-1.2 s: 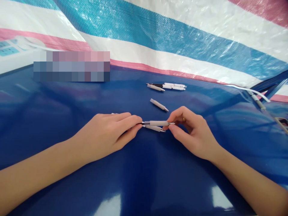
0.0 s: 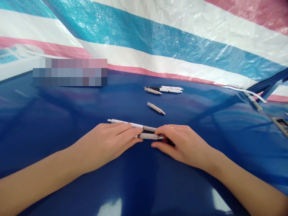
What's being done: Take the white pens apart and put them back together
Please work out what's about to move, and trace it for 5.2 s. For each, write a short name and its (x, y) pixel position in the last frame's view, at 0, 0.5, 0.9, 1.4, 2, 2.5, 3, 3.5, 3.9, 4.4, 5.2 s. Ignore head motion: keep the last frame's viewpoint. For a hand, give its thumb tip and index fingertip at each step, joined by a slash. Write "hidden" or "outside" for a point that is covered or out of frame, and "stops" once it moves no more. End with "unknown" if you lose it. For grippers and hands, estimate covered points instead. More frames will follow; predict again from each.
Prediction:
white pen barrel with refill: (137, 136) (137, 138) (137, 138) (138, 141) (137, 140) (137, 141) (137, 138) (138, 137) (135, 134) (136, 130) (136, 130)
grey pen grip section: (150, 137) (150, 137) (150, 138) (150, 140) (149, 140) (149, 141) (151, 138) (152, 137) (152, 135) (152, 131) (152, 131)
left hand: (138, 140)/(141, 134) (139, 141)/(139, 136) (138, 141)/(140, 136) (140, 143)/(139, 139) (140, 143)/(140, 137) (139, 144)/(139, 141) (139, 143)/(140, 136) (137, 140)/(136, 136) (136, 136)/(139, 121) (136, 133)/(139, 126) (135, 130)/(141, 120)
right hand: (154, 145)/(157, 141) (155, 144)/(155, 141) (155, 144)/(156, 142) (154, 146)/(157, 145) (154, 145)/(158, 145) (153, 149)/(157, 146) (156, 143)/(159, 144) (157, 141)/(162, 145) (158, 138)/(160, 136) (165, 118)/(164, 113) (166, 116)/(164, 113)

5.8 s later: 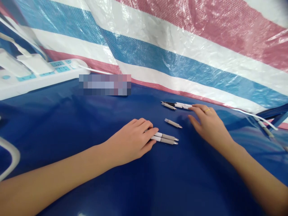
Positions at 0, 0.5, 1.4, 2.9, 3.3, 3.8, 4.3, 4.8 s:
white pen barrel with refill: (183, 107) (181, 109) (172, 150) (148, 123) (149, 124) (150, 125) (155, 133) (156, 133)
grey pen grip section: (173, 124) (173, 124) (173, 124) (183, 127) (183, 127) (179, 128) (171, 135) (173, 135)
grey pen grip section: (169, 106) (168, 107) (167, 118) stops
left hand: (154, 140)/(158, 132) (154, 139)/(158, 131) (167, 153)/(177, 146) (150, 124)/(149, 123) (150, 125)/(150, 123) (152, 127)/(152, 124) (153, 134)/(157, 130) (154, 134)/(157, 130)
right hand: (189, 117)/(187, 109) (187, 113)/(184, 110) (172, 156)/(170, 152) (190, 130)/(189, 129) (190, 130)/(188, 129) (187, 132)/(185, 132) (181, 139)/(176, 135) (180, 140)/(179, 134)

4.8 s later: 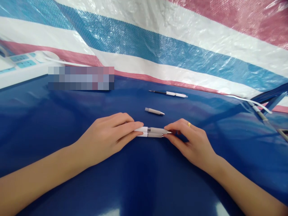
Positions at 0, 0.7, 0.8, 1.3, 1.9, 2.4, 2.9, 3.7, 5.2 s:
white pen barrel with refill: (141, 130) (141, 129) (142, 129) (141, 129) (144, 130) (143, 129) (145, 129) (145, 123) (138, 124)
grey pen grip section: (159, 131) (158, 131) (159, 130) (159, 130) (163, 129) (162, 131) (163, 132) (162, 125) (159, 128)
left hand: (137, 131)/(141, 126) (138, 131)/(142, 126) (138, 131)/(142, 126) (139, 132)/(142, 126) (138, 133)/(140, 128) (137, 132)/(138, 128) (137, 133)/(139, 128) (135, 123)/(139, 119) (141, 139)/(145, 122)
right hand: (167, 135)/(165, 129) (168, 135)/(165, 129) (168, 134)/(164, 130) (167, 135)/(164, 127) (171, 130)/(168, 129) (168, 134)/(165, 129) (170, 133)/(168, 136) (168, 127)/(165, 127) (178, 108)/(173, 100)

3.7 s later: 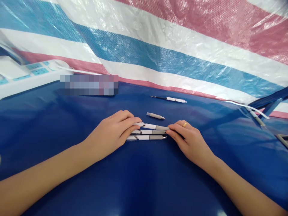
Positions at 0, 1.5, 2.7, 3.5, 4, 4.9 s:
white pen barrel with refill: (176, 100) (176, 100) (158, 142) (136, 114) (136, 116) (136, 117)
grey pen grip section: (156, 116) (156, 116) (156, 116) (170, 115) (171, 116) (174, 115)
left hand: (138, 126)/(141, 122) (143, 142)/(146, 126) (147, 144)/(155, 137) (131, 116)/(133, 113) (130, 117)/(134, 116) (131, 119)/(134, 117)
right hand: (168, 130)/(166, 130) (178, 113)/(173, 105) (158, 148)/(156, 136) (180, 118)/(178, 117) (181, 118)/(179, 117) (183, 118)/(180, 115)

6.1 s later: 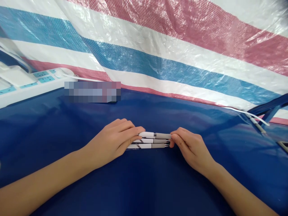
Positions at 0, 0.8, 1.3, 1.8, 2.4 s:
right hand: (172, 135)/(170, 144) (169, 139)/(167, 135) (170, 139)/(167, 136) (169, 139)/(167, 132) (170, 141)/(169, 144)

